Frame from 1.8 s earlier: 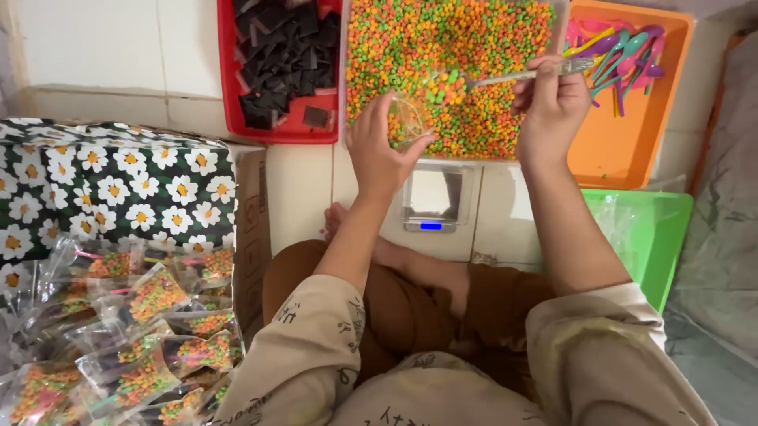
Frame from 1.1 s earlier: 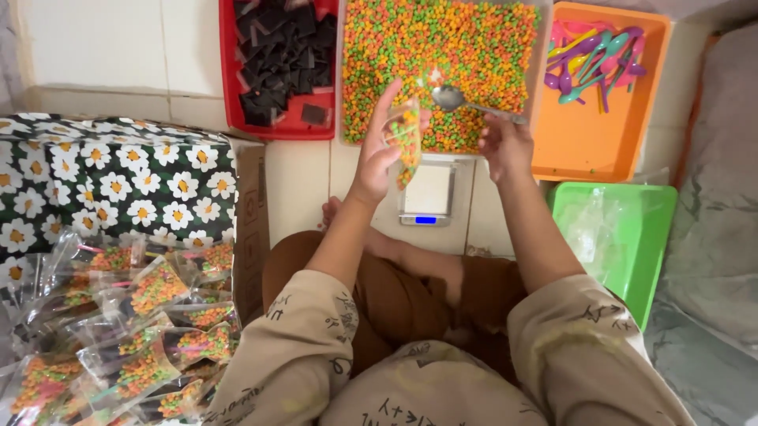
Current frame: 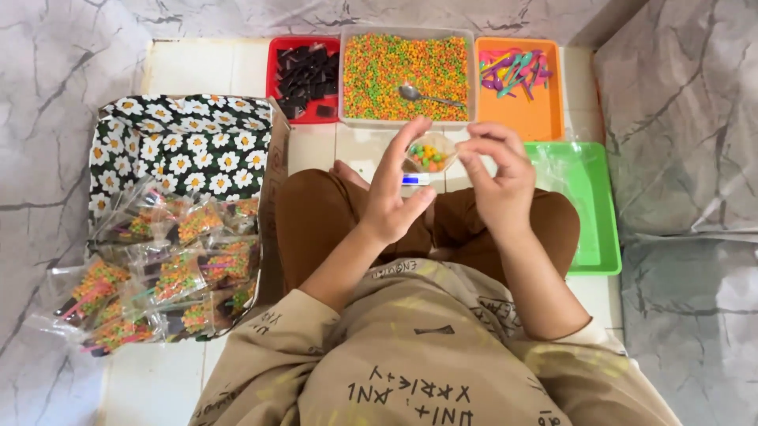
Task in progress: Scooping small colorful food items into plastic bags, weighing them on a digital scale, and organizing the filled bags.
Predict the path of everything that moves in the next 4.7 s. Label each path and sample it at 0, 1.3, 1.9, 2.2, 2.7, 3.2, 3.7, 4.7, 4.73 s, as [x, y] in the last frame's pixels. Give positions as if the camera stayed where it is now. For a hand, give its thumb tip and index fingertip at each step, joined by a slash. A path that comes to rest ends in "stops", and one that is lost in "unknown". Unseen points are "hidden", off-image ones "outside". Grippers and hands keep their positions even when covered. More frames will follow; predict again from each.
small clear plastic bag: [430, 154] [409, 144] [409, 144] [409, 144] [409, 144] [409, 144] [408, 139] [352, 87] [353, 87]
left hand: [436, 189]/[419, 120] [391, 140]/[367, 138] [354, 214]/[323, 180] [359, 238]/[325, 198] [356, 207]/[322, 176] [384, 149]/[376, 154] [387, 143]/[386, 145] [330, 89]/[313, 77] [329, 90]/[313, 77]
right hand: [460, 151]/[461, 146] [533, 214]/[538, 198] [545, 203]/[557, 189] [550, 203]/[560, 190] [545, 207]/[563, 188] [543, 209]/[559, 192] [536, 179]/[546, 169] [343, 106]/[352, 64] [344, 106]/[354, 64]

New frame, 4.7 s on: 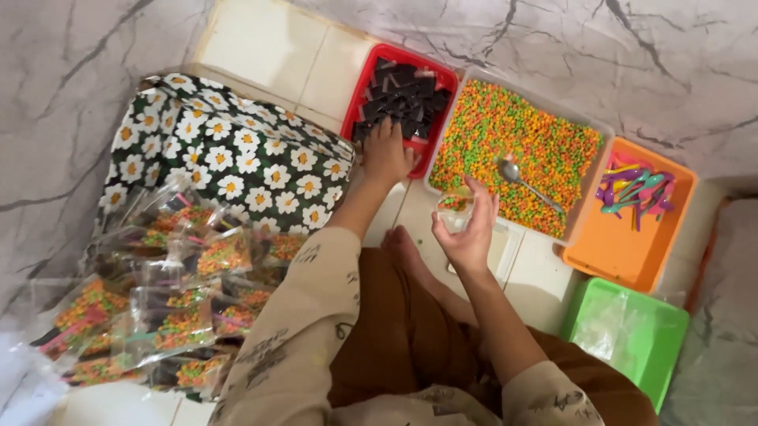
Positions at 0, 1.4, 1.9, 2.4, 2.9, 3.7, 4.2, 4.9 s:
small clear plastic bag: [455, 208] [523, 396] outside outside outside outside outside [234, 228]
left hand: [411, 151]/[398, 126] outside outside outside outside outside outside [200, 254]/[198, 249]
right hand: [430, 215]/[466, 178] [491, 386]/[557, 370] outside outside outside outside outside outside/[633, 421]

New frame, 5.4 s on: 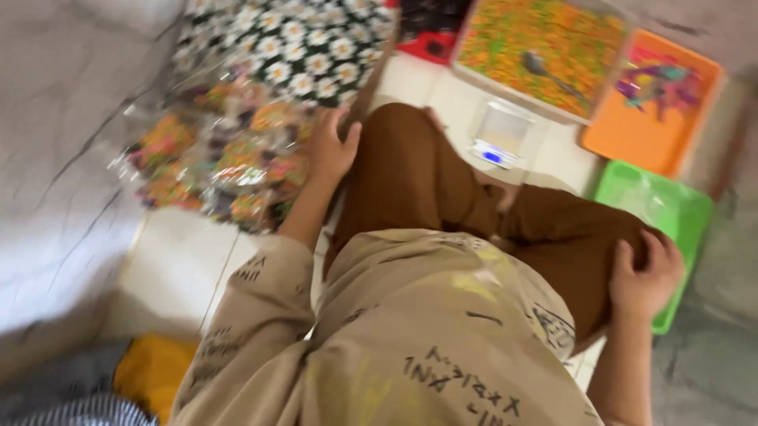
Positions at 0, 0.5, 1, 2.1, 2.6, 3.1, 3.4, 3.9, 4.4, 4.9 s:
small clear plastic bag: hidden hidden hidden [697, 247] [542, 191] [515, 224] [532, 244] [535, 237] [546, 206] [576, 122]
left hand: [356, 126]/[346, 111] [450, 161]/[436, 137] [449, 159]/[446, 137] [586, 237]/[600, 203] [543, 194]/[550, 190] [568, 247]/[565, 246] [542, 261]/[575, 228] [505, 252]/[543, 202] [501, 218]/[548, 163] [585, 146]/[599, 98]
right hand: [624, 247]/[641, 234] [647, 264]/[675, 251] [637, 309]/[650, 304] [740, 283]/[754, 272] [569, 242]/[587, 223] [556, 239]/[557, 230] [527, 257]/[532, 246] [540, 265]/[559, 227] [560, 237]/[579, 200] [630, 147]/[626, 144]

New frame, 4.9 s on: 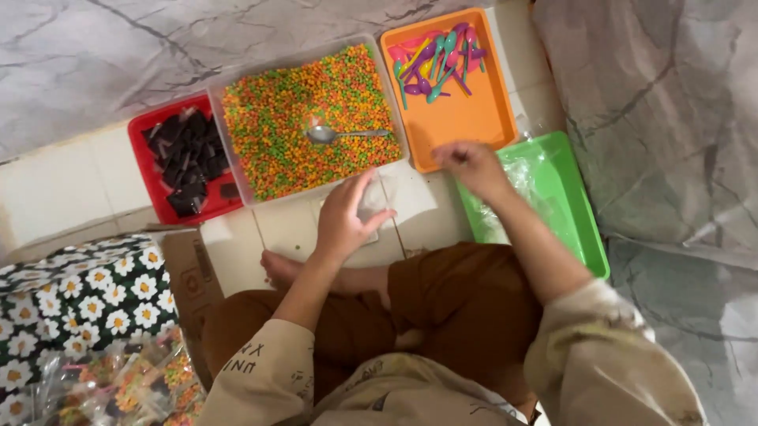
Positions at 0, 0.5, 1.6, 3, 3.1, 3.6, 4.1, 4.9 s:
metal spoon: [346, 134] [346, 134] [360, 147] [344, 134] [354, 129] [364, 135] [364, 169] [349, 140]
small clear plastic bag: [372, 201] [365, 159] [307, 204] [289, 173] [292, 177] [303, 177] [288, 177] [300, 172]
small purple plastic spoon: hidden [462, 82] [294, 207] [281, 183] [282, 181] hidden hidden hidden
left hand: [396, 213]/[373, 169] [379, 171]/[358, 132] [329, 206]/[286, 180] [308, 182]/[270, 162] [310, 182]/[272, 163] [326, 185]/[283, 163] [314, 178]/[265, 162] [324, 182]/[278, 159]
right hand: [442, 163]/[437, 162] [468, 103]/[458, 88] [379, 160]/[370, 153] [353, 115]/[343, 119] [360, 109]/[354, 113] [367, 121]/[358, 124] [360, 153]/[357, 158] [339, 123]/[335, 126]

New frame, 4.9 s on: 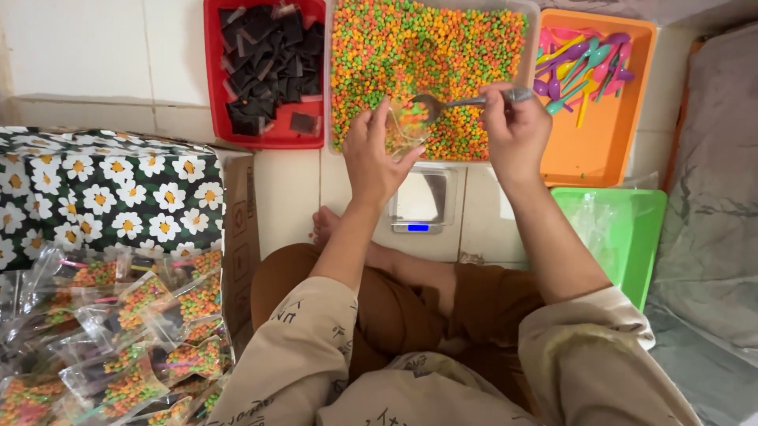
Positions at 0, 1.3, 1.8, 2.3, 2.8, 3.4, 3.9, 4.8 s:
metal spoon: [468, 102] [496, 85] [502, 66] [454, 83] [489, 84] [491, 92] [448, 103] [496, 110]
right hand: [492, 91]/[484, 92] [538, 75]/[526, 77] [535, 71]/[529, 64] [475, 85]/[468, 83] [530, 75]/[524, 78] [519, 97]/[514, 91] [476, 99]/[469, 99] [529, 120]/[525, 112]

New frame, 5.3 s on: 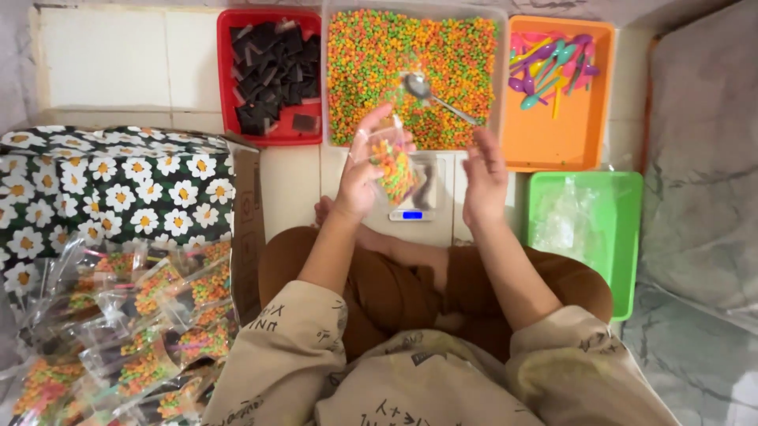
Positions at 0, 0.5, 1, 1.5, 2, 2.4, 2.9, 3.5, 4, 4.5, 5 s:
small clear plastic bag: [392, 163] [421, 308] [421, 321] [396, 162] [408, 176] [408, 176] [408, 176] [408, 176] [405, 157] [422, 231] [384, 203]
left hand: [384, 174]/[386, 106] [441, 346]/[415, 268] [418, 310]/[414, 309] [370, 161]/[362, 152] [381, 175]/[352, 151] [332, 303]/[298, 277] [341, 272]/[293, 235] [354, 198]/[351, 200] [368, 173]/[358, 154] [404, 249]/[393, 217] [356, 223]/[340, 204]
right hand: [471, 152]/[481, 130] [439, 306]/[440, 300] [490, 336]/[497, 324] [544, 364]/[553, 349] [550, 363]/[559, 345] [566, 319]/[597, 300] [596, 297]/[609, 280] [594, 287]/[602, 274] [583, 277]/[593, 264] [433, 261]/[470, 211] [367, 220]/[392, 172]

